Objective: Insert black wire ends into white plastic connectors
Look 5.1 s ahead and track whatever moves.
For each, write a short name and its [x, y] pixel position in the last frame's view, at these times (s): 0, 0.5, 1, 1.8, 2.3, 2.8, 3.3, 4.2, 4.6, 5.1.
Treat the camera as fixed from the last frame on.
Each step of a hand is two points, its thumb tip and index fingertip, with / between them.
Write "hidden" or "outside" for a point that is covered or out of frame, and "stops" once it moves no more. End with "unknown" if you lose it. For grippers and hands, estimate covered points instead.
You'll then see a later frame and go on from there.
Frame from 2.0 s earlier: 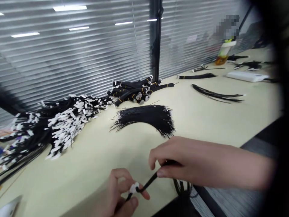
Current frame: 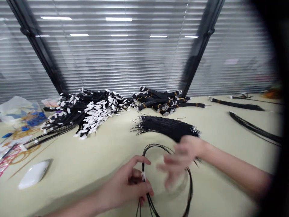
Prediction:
black wire harness with white connectors: [165, 175] [163, 177] [164, 179] [161, 181] [159, 181] [159, 181] [160, 182] [161, 184] [159, 182] [159, 182]
small bunch of black wires: hidden [160, 127] [158, 127] [162, 158] [161, 163] [160, 162] [159, 161] [160, 162] [158, 159] [158, 160]
left hand: [152, 184]/[149, 168] [151, 185]/[148, 167] [152, 191]/[149, 165] [153, 191]/[146, 161] [154, 193]/[148, 161] [154, 197]/[150, 161] [154, 197]/[150, 161] [154, 201]/[152, 164] [153, 192]/[148, 161] [153, 192]/[148, 160]
right hand: [157, 143]/[151, 136] [140, 132]/[139, 129] [147, 119]/[146, 118] [150, 172]/[150, 174] [153, 175]/[152, 179] [151, 173]/[153, 180] [152, 176]/[152, 185] [153, 178]/[155, 192] [157, 166]/[155, 171] [155, 177]/[152, 183]

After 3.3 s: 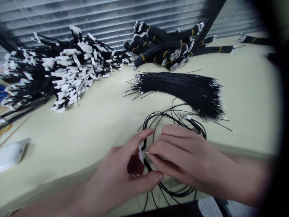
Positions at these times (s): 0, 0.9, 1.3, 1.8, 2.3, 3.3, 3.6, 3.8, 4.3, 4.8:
left hand: [157, 172]/[151, 130] [157, 175]/[153, 133] [156, 167]/[148, 130] [156, 167]/[148, 129] [156, 167]/[149, 129] [156, 169]/[150, 130] [156, 169]/[151, 131] [156, 167]/[149, 129] stops
right hand: [156, 153]/[155, 161] [158, 155]/[160, 168] [165, 141]/[161, 151] [160, 154]/[156, 160] [159, 148]/[155, 157] [159, 151]/[154, 155] [157, 151]/[153, 159] [165, 146]/[161, 164] [162, 151]/[152, 155] [160, 154]/[158, 160]

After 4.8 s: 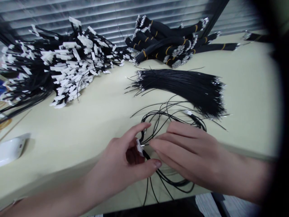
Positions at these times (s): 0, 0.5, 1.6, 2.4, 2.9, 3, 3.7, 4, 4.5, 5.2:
black wire harness with white connectors: [165, 149] [165, 149] [163, 145] [162, 146] [163, 146] [163, 146] [164, 146] [166, 145] [168, 143] [163, 143]
small bunch of black wires: [164, 124] [165, 124] [162, 119] [162, 122] [162, 121] [162, 121] [162, 122] [164, 121] [166, 122] [161, 116]
left hand: [157, 162]/[150, 126] [155, 163]/[150, 126] [156, 153]/[145, 122] [156, 154]/[145, 122] [155, 155]/[146, 122] [155, 156]/[147, 123] [155, 158]/[148, 123] [150, 161]/[151, 124] [145, 161]/[152, 124] [153, 152]/[143, 120]
right hand: [161, 150]/[158, 156] [161, 150]/[155, 152] [160, 138]/[152, 139] [161, 144]/[160, 148] [160, 144]/[152, 148] [158, 144]/[152, 147] [158, 147]/[149, 145] [160, 158]/[151, 151] [157, 164]/[149, 154] [158, 130]/[144, 124]

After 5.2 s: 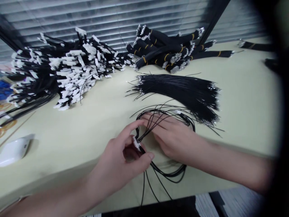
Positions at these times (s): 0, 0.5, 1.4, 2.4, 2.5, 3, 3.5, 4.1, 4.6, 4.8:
small bunch of black wires: [159, 119] [160, 120] [161, 125] [162, 125] [162, 125] [162, 124] [165, 126] [162, 124] stops
right hand: [157, 132]/[143, 126] [156, 130]/[145, 130] [156, 142]/[156, 143] [152, 145]/[153, 151] [152, 145]/[153, 151] [154, 147]/[151, 154] [167, 145]/[163, 164] [162, 145]/[152, 151] [157, 147]/[152, 151] [157, 148]/[150, 151]

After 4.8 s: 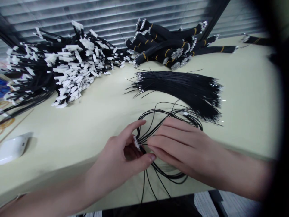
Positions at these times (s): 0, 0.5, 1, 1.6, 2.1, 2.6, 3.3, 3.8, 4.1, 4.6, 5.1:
small bunch of black wires: [162, 122] [162, 122] [163, 122] [157, 121] [155, 119] [155, 120] hidden hidden hidden hidden hidden
few thin black wires: hidden hidden hidden hidden [163, 81] [160, 80] [162, 124] [162, 125] [162, 124] [161, 123] [162, 121]
left hand: [152, 155]/[144, 123] [152, 155]/[145, 123] [149, 158]/[146, 125] [154, 150]/[142, 122] [152, 150]/[141, 121] [152, 149]/[141, 121] [150, 152]/[142, 121] [151, 153]/[144, 122] [148, 155]/[146, 122] [147, 158]/[145, 123] [148, 145]/[139, 113]
right hand: [157, 146]/[150, 149] [158, 146]/[151, 148] [158, 148]/[146, 150] [154, 95]/[146, 97] [137, 93]/[138, 97] [142, 53]/[135, 59] [150, 140]/[158, 150] [151, 146]/[156, 153] [153, 150]/[155, 157] [151, 151]/[151, 156] [149, 139]/[149, 145]

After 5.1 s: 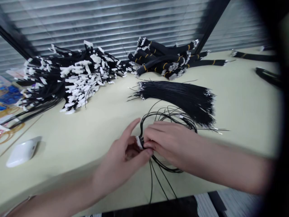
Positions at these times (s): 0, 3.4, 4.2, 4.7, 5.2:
black wire harness with white connectors: [162, 145] [79, 53] [151, 48] [193, 127] [187, 131]
right hand: [151, 142]/[151, 148] [165, 111]/[157, 81] [241, 66]/[221, 71] [267, 98]/[253, 93] [250, 95]/[218, 88]

